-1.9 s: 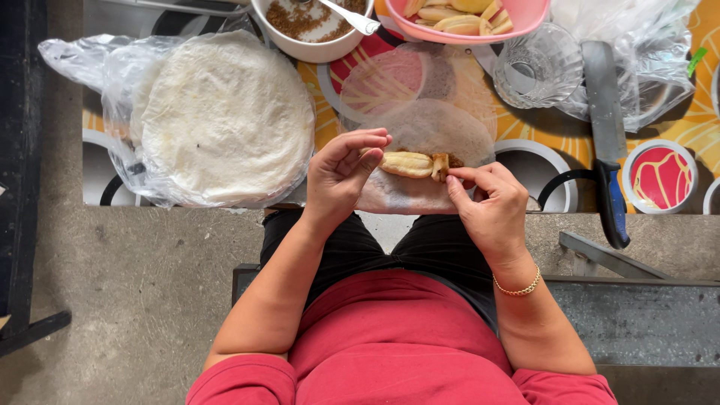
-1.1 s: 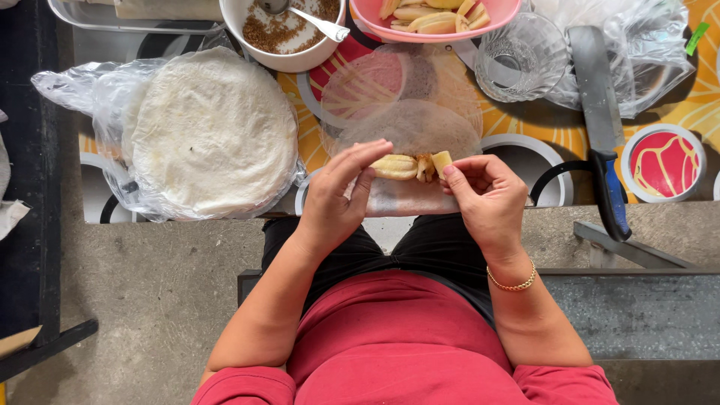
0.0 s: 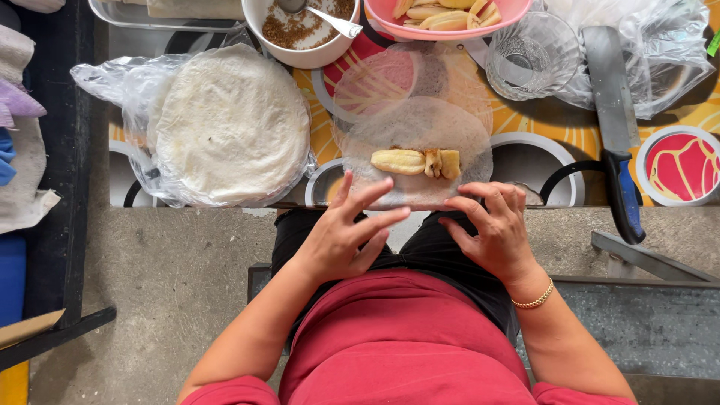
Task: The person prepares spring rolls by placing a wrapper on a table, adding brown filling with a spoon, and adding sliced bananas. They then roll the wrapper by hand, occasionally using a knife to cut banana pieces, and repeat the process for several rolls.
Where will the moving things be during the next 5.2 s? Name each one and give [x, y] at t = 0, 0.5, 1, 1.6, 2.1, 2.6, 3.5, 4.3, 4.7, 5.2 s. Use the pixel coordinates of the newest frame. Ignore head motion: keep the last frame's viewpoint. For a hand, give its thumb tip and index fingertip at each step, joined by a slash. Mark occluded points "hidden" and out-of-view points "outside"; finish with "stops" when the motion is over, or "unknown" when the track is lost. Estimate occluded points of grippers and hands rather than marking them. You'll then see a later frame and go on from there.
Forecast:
banana spring roll in thin wrapper: [416, 153] [418, 155] [415, 160] [415, 162] [418, 160] [416, 158] [418, 156] [392, 131] [373, 132] [390, 115]
left hand: [383, 232]/[405, 208] [385, 185]/[374, 135] [371, 212]/[383, 196] [380, 173]/[396, 147] [395, 187]/[411, 155] [398, 201]/[407, 170] [397, 179]/[398, 167] [375, 131]/[370, 114] [330, 150]/[325, 141] [352, 152]/[359, 138]
right hand: [444, 222]/[449, 203] [446, 217]/[449, 205] [454, 201]/[458, 194] [437, 171]/[432, 159] [428, 174]/[420, 153] [426, 197]/[420, 178] [422, 178]/[423, 162] [399, 141]/[396, 126] [377, 143]/[370, 127] [369, 141]/[368, 126]

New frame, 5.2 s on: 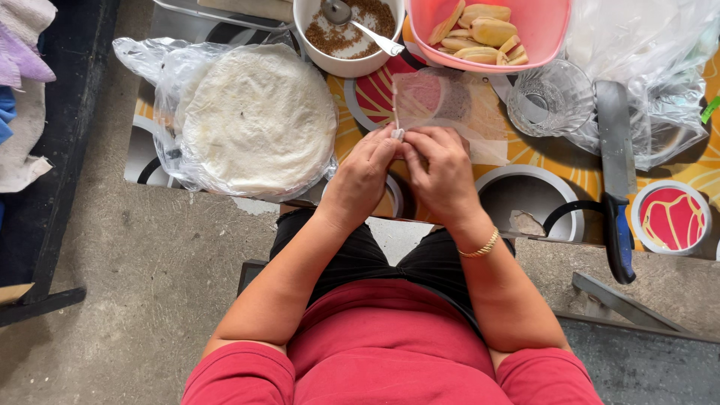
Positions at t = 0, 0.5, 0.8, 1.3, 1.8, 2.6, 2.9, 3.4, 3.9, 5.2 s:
banana spring roll in thin wrapper: [419, 130] [454, 145] [454, 143] [446, 144] [438, 144] [434, 137] [433, 137] [439, 168] [438, 170] [439, 175]
left hand: [388, 156]/[397, 144] [421, 170]/[444, 137] [464, 183]/[476, 144] [424, 171]/[440, 125] [402, 162]/[420, 136] [401, 136]/[432, 115] [405, 133]/[425, 118] [416, 187]/[424, 155] [418, 184]/[420, 151] [405, 182]/[417, 155]
right hand: [405, 148]/[406, 135] [491, 170]/[489, 158] [490, 155]/[495, 153] [474, 167]/[472, 158] [467, 169]/[464, 155] [470, 130]/[456, 121] [461, 144]/[454, 125] [460, 184]/[467, 151] [492, 139]/[515, 99] [457, 185]/[467, 170]

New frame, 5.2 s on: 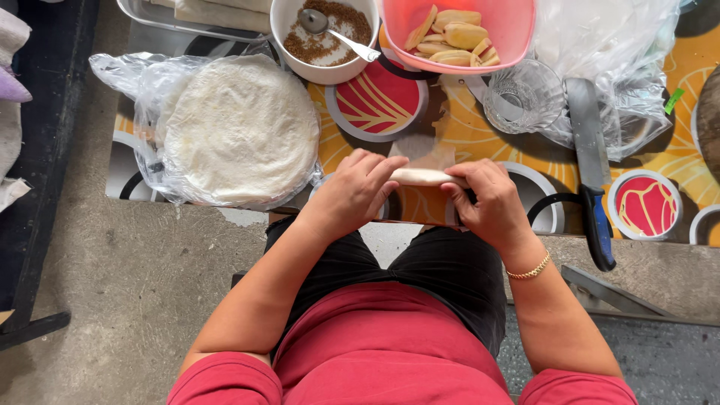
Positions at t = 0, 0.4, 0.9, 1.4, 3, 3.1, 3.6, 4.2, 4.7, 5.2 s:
banana spring roll in thin wrapper: [423, 177] [423, 167] [424, 152] [429, 136] outside outside outside outside hidden hidden
thin round spring roll wrapper: hidden hidden hidden hidden hidden hidden hidden hidden [225, 134] [200, 121]
left hand: [391, 185]/[401, 158] [396, 164]/[399, 146] [407, 155]/[409, 140] [406, 147]/[419, 130] outside outside outside outside [261, 169]/[255, 154] [173, 118]/[194, 117]
right hand: [442, 186]/[450, 170] [449, 159]/[452, 148] [437, 153]/[439, 141] [469, 150]/[471, 139] [419, 177]/[421, 161] [419, 177]/[421, 161] [420, 193]/[426, 177] [414, 179]/[418, 160] [394, 155]/[394, 144] [255, 131]/[228, 78]

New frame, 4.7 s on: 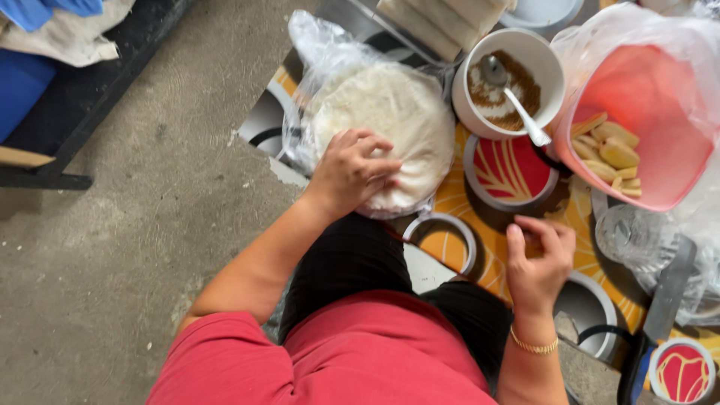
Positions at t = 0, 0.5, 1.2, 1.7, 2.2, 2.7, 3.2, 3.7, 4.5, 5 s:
thin round spring roll wrapper: [382, 137] [377, 123] [345, 101] [301, 46] [501, 241] [538, 240] [521, 231] [516, 230] [500, 176] [500, 176]
thin round spring roll wrapper: hidden hidden hidden [371, 129] [371, 129] [371, 129] [371, 129] [371, 129] [343, 171] [376, 243]
left hand: [395, 181]/[397, 167] [362, 109]/[374, 114] outside [300, 38]/[304, 25] [482, 185]/[491, 185] [453, 215]/[476, 215] [474, 214]/[476, 200] [460, 199]/[478, 188] [340, 147]/[340, 139] [348, 261]/[362, 202]
right hand: [511, 228]/[517, 220] [410, 149]/[434, 104] [379, 152]/[416, 100] [424, 144]/[446, 107] [555, 247]/[567, 237] [521, 284]/[525, 271] [566, 237]/[579, 239] [570, 248]/[576, 248] [412, 229]/[440, 194] [393, 270]/[401, 248]

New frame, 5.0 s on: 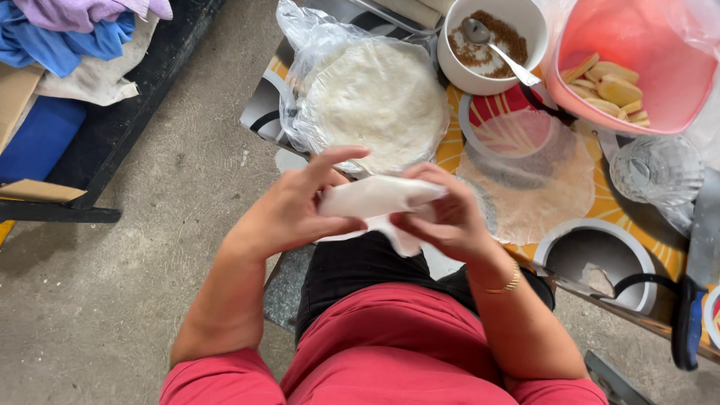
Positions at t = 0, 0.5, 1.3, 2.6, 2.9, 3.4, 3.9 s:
thin round spring roll wrapper: [380, 202] [526, 197] [562, 274] [502, 197] stops
metal spoon: [499, 53] [499, 53] [499, 53] [486, 40] [467, 29] [499, 38] [481, 36]
left hand: [355, 221]/[360, 162] [468, 161]/[473, 130] [518, 262]/[534, 198] [474, 194]/[480, 172] [474, 194]/[477, 171] stops
right hand: [400, 222]/[403, 198] [567, 215]/[604, 186] [589, 311]/[552, 258] [528, 79]/[529, 68] [495, 48]/[492, 45] [512, 33]/[518, 34] [514, 37]/[502, 42]

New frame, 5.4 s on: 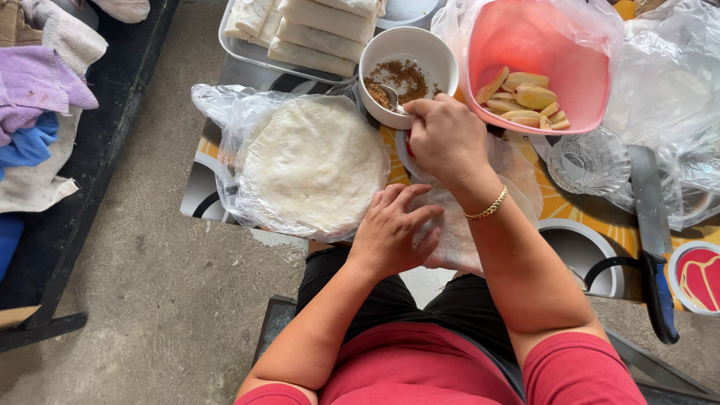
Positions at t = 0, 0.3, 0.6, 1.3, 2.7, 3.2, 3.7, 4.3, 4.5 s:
metal spoon: [396, 104] [411, 100] [470, 149] [523, 240] [426, 94] [440, 109] [518, 235] [472, 135] [432, 103]
left hand: [435, 232]/[438, 210] [428, 233]/[437, 212] [425, 230]/[433, 208] [426, 230]/[436, 210] [421, 222]/[428, 206] [424, 223]/[429, 208] [432, 224]/[434, 211] stops
right hand: [418, 117]/[407, 108] [434, 115]/[425, 105] [496, 171]/[489, 154] [564, 265]/[550, 248] [447, 109]/[441, 103] [460, 127]/[455, 114] [542, 255]/[541, 241] [499, 165]/[493, 147] [448, 105]/[439, 92]

